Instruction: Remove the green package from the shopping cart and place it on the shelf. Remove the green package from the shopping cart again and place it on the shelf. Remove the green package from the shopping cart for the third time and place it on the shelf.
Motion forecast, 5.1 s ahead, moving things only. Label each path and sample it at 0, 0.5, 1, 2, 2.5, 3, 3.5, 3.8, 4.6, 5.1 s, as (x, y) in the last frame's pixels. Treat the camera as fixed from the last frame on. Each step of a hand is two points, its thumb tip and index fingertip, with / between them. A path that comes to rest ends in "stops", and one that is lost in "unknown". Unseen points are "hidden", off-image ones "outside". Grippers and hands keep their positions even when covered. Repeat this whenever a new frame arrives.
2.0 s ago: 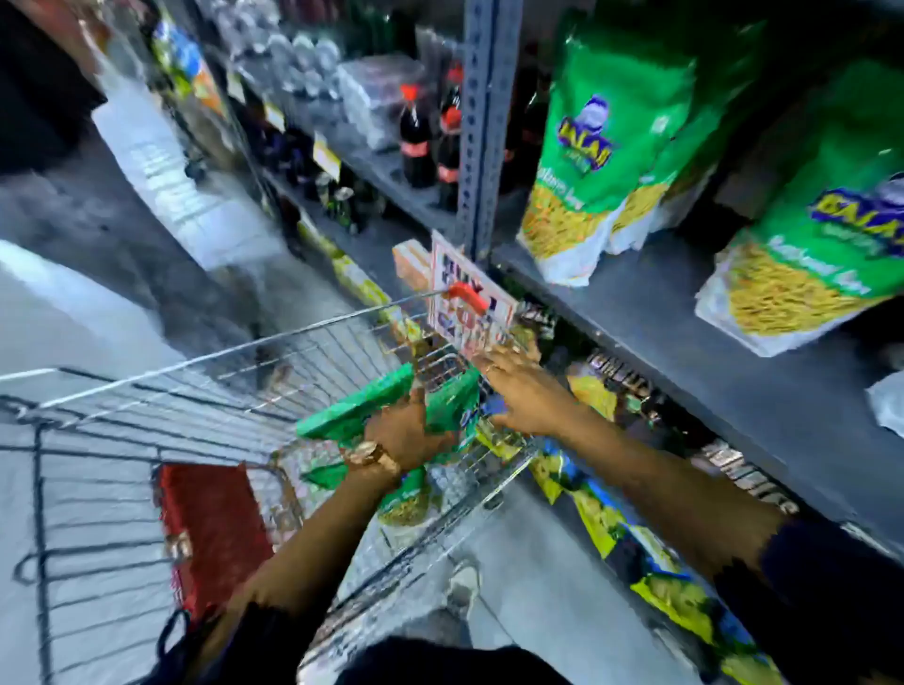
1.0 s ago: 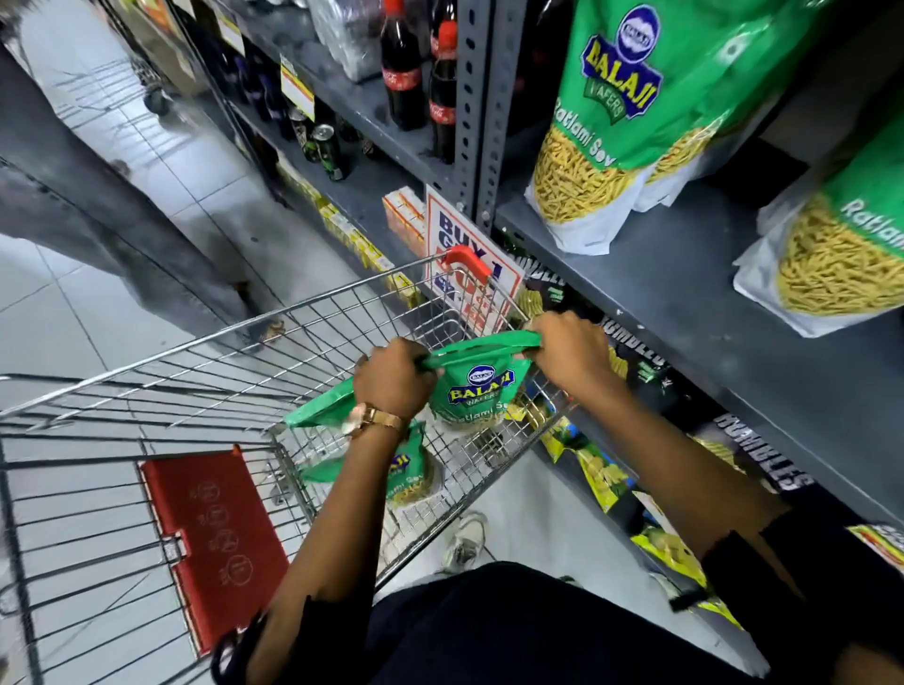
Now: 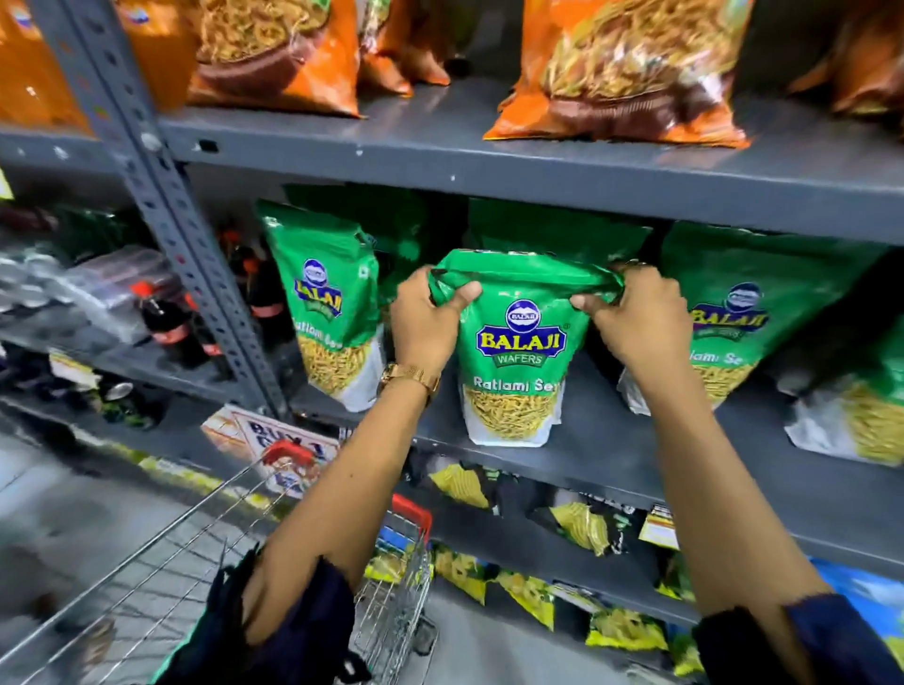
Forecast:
green Balaji snack pouch: outside outside outside (232, 684) (362, 478) (690, 410) (736, 384) (741, 383) (718, 361) (718, 361)
green Balaji snack pouch: (169, 667) (169, 667) (169, 667) (169, 667) (169, 667) (169, 667) (169, 667) (169, 667) (169, 667) (208, 666)
left hand: (480, 285)/(459, 282) (458, 326)/(423, 302) outside/(193, 683) outside (308, 458)/(293, 445) (641, 350)/(620, 374) (705, 326)/(697, 320) (714, 330)/(700, 332) (255, 615)/(253, 604) outside
right hand: (572, 296)/(605, 269) (557, 317)/(609, 261) (284, 655)/(284, 588) (287, 628)/(273, 615) (421, 419)/(429, 416) (755, 350)/(792, 362) (787, 327)/(819, 342) (813, 328)/(835, 327) (306, 586)/(306, 558) (231, 654)/(262, 580)

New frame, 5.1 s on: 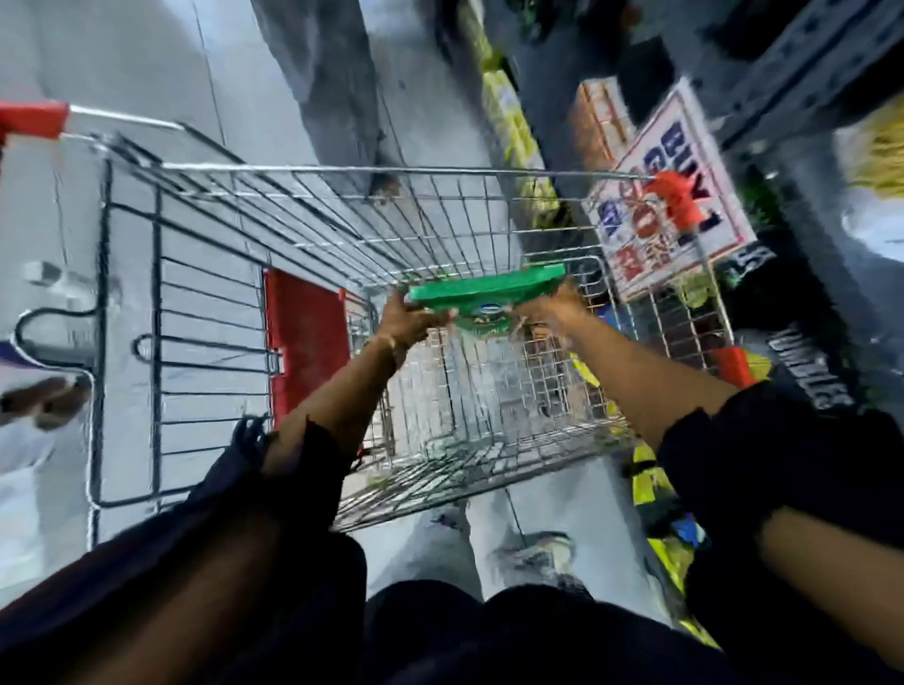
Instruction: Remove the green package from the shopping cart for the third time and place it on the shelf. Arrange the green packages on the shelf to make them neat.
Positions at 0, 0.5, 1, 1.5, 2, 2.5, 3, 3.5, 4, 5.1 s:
green Balaji snack pouch: (486, 302) (528, 337) outside hidden outside outside outside outside outside outside
left hand: (451, 322)/(433, 295) (495, 324)/(500, 310) outside unknown
right hand: (506, 313)/(549, 281) (563, 325)/(583, 332) outside unknown

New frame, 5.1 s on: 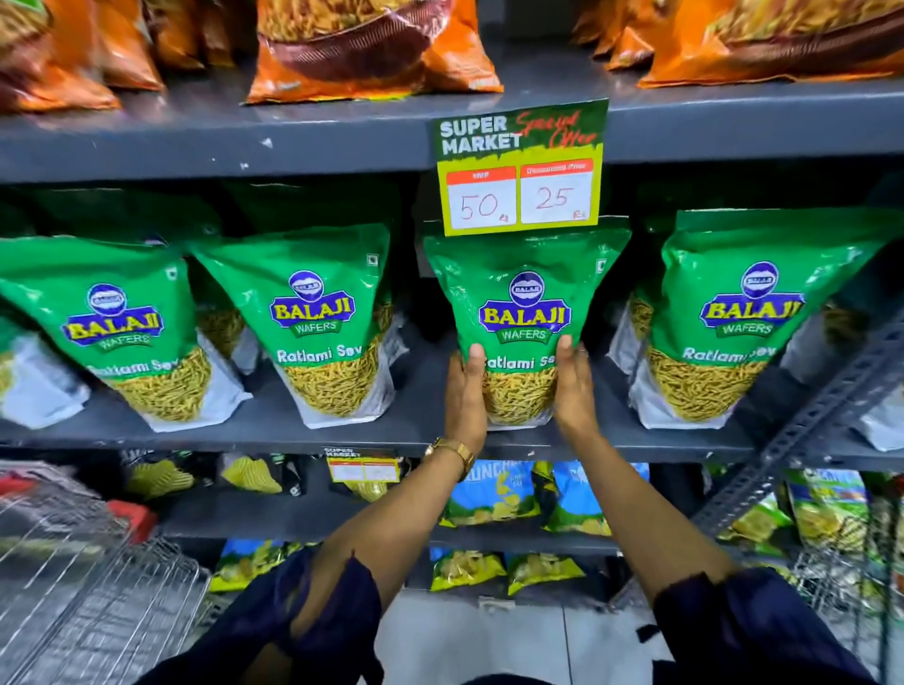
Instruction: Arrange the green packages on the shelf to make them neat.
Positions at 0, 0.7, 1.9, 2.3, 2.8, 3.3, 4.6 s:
green Balaji snack pouch: (124, 332) (124, 332) (124, 332) (124, 332) (138, 325) stops
green Balaji snack pouch: (314, 322) (314, 322) (332, 317) (341, 327) stops
green Balaji snack pouch: (523, 322) (527, 343) (527, 343) (527, 343) (527, 343) (527, 343) hidden
green Balaji snack pouch: (28, 370) (28, 370) (28, 370) (28, 370) (28, 370) (28, 370) (23, 324)
left hand: (483, 343)/(487, 336) (453, 375)/(441, 347) (268, 328)/(311, 328) (195, 395)/(222, 364) (66, 346)/(132, 334) (88, 330)/(155, 329) outside
right hand: (563, 332)/(563, 327) (518, 358)/(580, 344) (358, 325)/(361, 313) (277, 367)/(355, 355) (151, 338)/(199, 322) (123, 334)/(161, 317) outside/(28, 333)

